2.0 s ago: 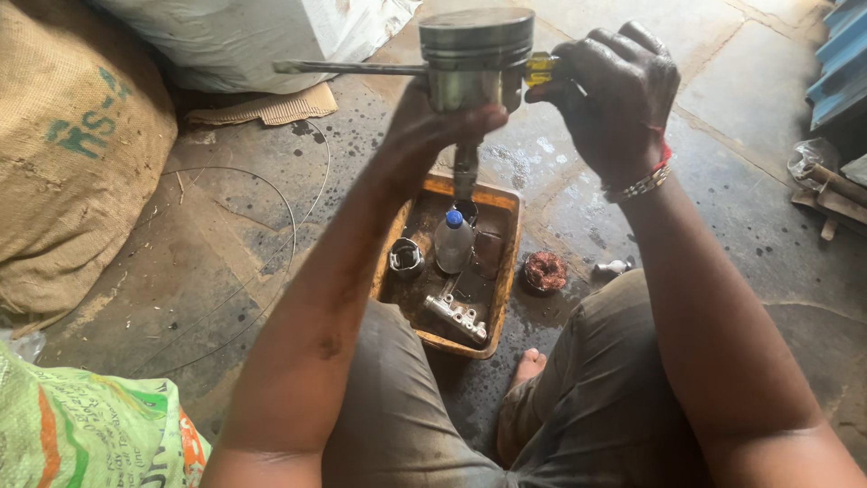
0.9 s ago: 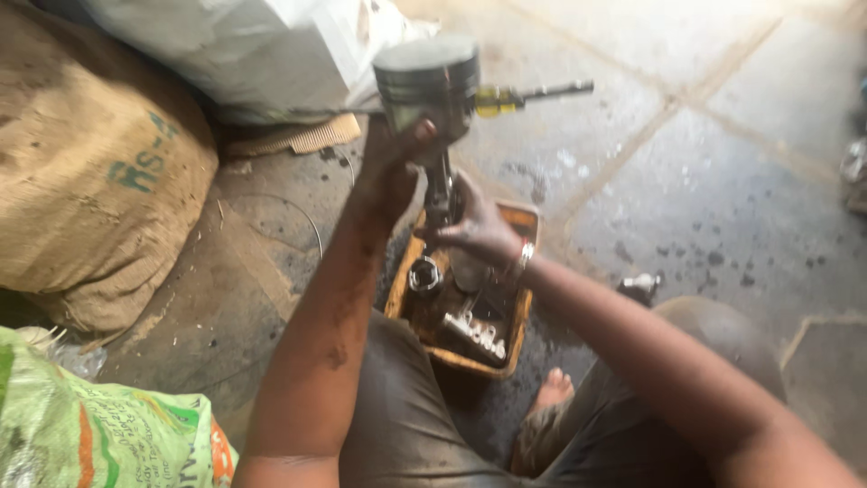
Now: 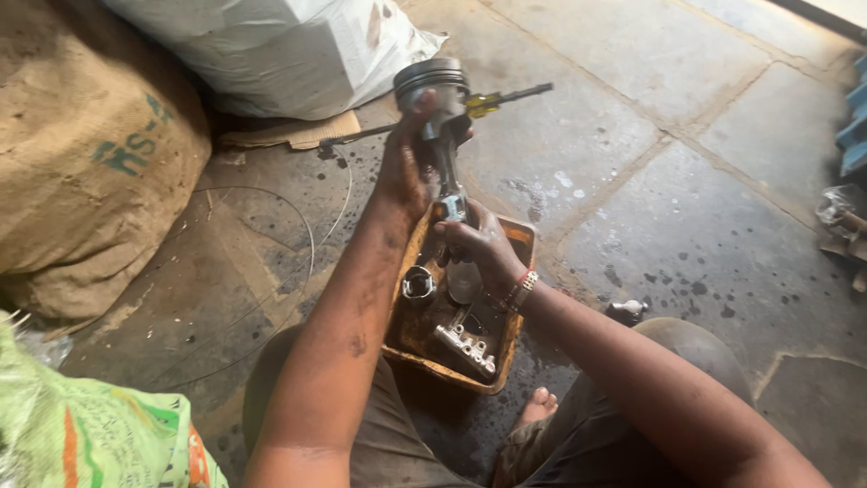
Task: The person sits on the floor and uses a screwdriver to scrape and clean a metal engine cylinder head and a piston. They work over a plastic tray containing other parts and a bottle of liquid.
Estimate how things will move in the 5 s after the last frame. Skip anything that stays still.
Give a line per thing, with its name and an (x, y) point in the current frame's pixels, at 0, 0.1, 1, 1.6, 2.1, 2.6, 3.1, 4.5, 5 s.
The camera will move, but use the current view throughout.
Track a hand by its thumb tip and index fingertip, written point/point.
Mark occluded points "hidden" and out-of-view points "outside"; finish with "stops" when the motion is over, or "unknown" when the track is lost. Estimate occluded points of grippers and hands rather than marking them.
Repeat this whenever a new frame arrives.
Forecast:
metal engine piston: (433, 95) (438, 96) (436, 107) (444, 105) (438, 97) (461, 111) (470, 118) (520, 123) (510, 118)
metal connecting rod: (450, 179) (451, 179) (450, 179) (454, 172) (441, 173) (474, 170) (480, 177) (498, 221) (488, 221)
yellow-handled screwdriver: (475, 104) (481, 106) (478, 109) (487, 112) (473, 87) (496, 91) (505, 105) (580, 152) (570, 145)
left hand: (424, 98)/(448, 102) (434, 103)/(454, 103) (433, 112)/(456, 119) (438, 108)/(460, 115) (396, 80)/(461, 104) (427, 87)/(479, 106) (454, 99)/(496, 122) (539, 197)/(500, 93) (526, 190)/(489, 88)
right hand: (441, 229)/(443, 215) (441, 228)/(441, 218) (440, 212)/(440, 212) (448, 205)/(444, 207) (455, 206)/(438, 216) (491, 183)/(472, 212) (494, 197)/(485, 212) (469, 245)/(479, 191) (464, 242)/(483, 196)

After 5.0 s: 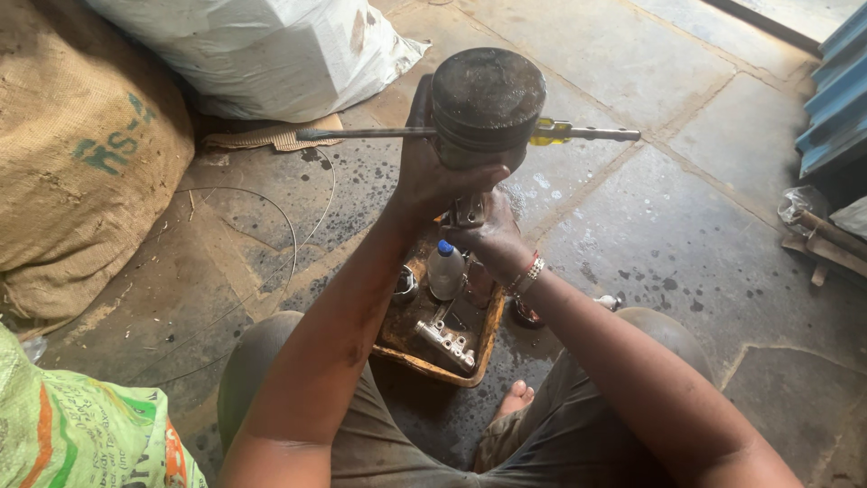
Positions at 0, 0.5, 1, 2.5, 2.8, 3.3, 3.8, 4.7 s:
metal engine piston: (486, 106) (490, 98) (482, 92) (484, 102) (484, 100) (490, 113) (491, 112) (474, 118)
yellow-handled screwdriver: (542, 131) (552, 114) (542, 124) (543, 122) (542, 116) (548, 135) (549, 139) (537, 137)
left hand: (502, 174)/(467, 79) (507, 173)/(474, 77) (495, 166)/(466, 70) (501, 175)/(462, 81) (498, 167)/(465, 85) (503, 170)/(472, 95) (505, 171)/(466, 91) (492, 164)/(465, 107)
right hand: (445, 231)/(463, 187) (447, 230)/(470, 185) (444, 224)/(457, 176) (452, 227)/(457, 194) (448, 226)/(466, 191) (449, 222)/(452, 201) (454, 219)/(463, 187) (451, 225)/(464, 184)

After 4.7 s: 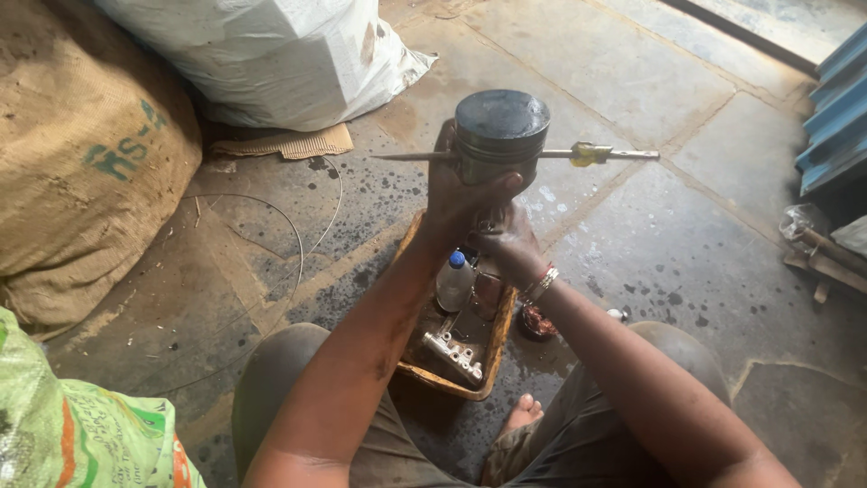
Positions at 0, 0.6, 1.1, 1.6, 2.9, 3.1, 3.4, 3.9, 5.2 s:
metal engine piston: (500, 133) (482, 122) (425, 101) (479, 137) (537, 145) (584, 132) (617, 128) (596, 111) (558, 119)
metal connecting rod: (490, 217) (489, 209) (461, 176) (484, 222) (506, 180) (510, 173) (544, 176) (540, 169) (506, 166)
yellow-handled screwdriver: (562, 153) (547, 133) (487, 91) (530, 149) (497, 89) (587, 72) (646, 77) (627, 57) (560, 71)
left hand: (518, 178)/(491, 121) (504, 166)/(476, 111) (412, 119)/(439, 111) (448, 133)/(496, 144) (546, 184)/(514, 109) (531, 208)/(503, 129) (543, 202)/(532, 192) (537, 192)/(522, 186) (541, 186)/(533, 164)
right hand: (466, 235)/(478, 194) (472, 232)/(480, 180) (467, 225)/(469, 183) (556, 141)/(550, 132) (551, 181)/(517, 179) (617, 160)/(557, 148) (671, 151)/(592, 131) (660, 131)/(583, 99) (621, 111)/(528, 139)

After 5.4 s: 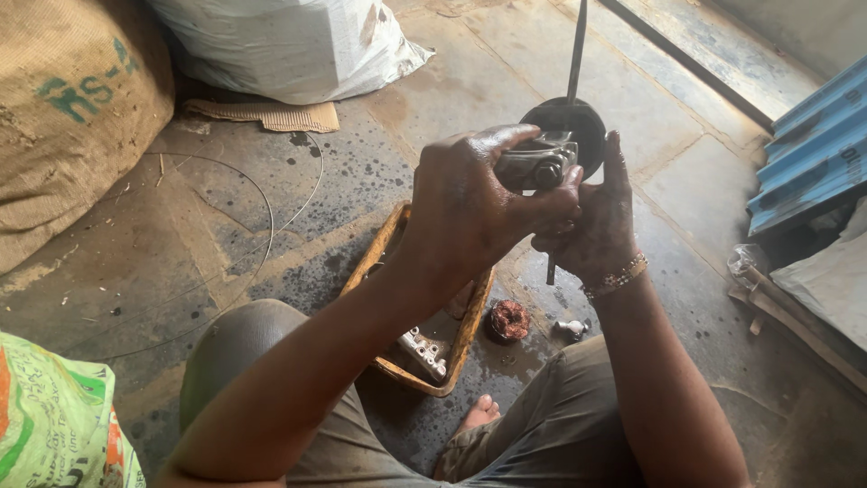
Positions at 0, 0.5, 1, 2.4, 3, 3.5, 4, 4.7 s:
metal engine piston: (565, 133) (573, 128) (587, 143) (570, 146) (587, 147) (606, 138) (614, 142) (679, 138)
metal connecting rod: (542, 161) (552, 174) (567, 197) (553, 195) (567, 199) (575, 195) (580, 199) (549, 156)
yellow-handled screwdriver: (573, 84) (575, 78) (617, 89) (591, 92) (601, 94) (532, 247) (473, 376) (473, 376)
left hand: (574, 193)/(536, 137) (586, 205)/(548, 133) (593, 254)/(564, 170) (575, 231)/(556, 167) (602, 251)/(574, 205) (604, 244)/(576, 212) (610, 243)/(578, 185) (478, 118)/(502, 123)
right hand: (625, 136)/(539, 171) (603, 144)/(557, 124) (646, 144)/(576, 130) (627, 145)/(565, 132) (641, 140)/(578, 130) (632, 157)/(586, 147) (614, 164)/(576, 160) (720, 136)/(671, 112)

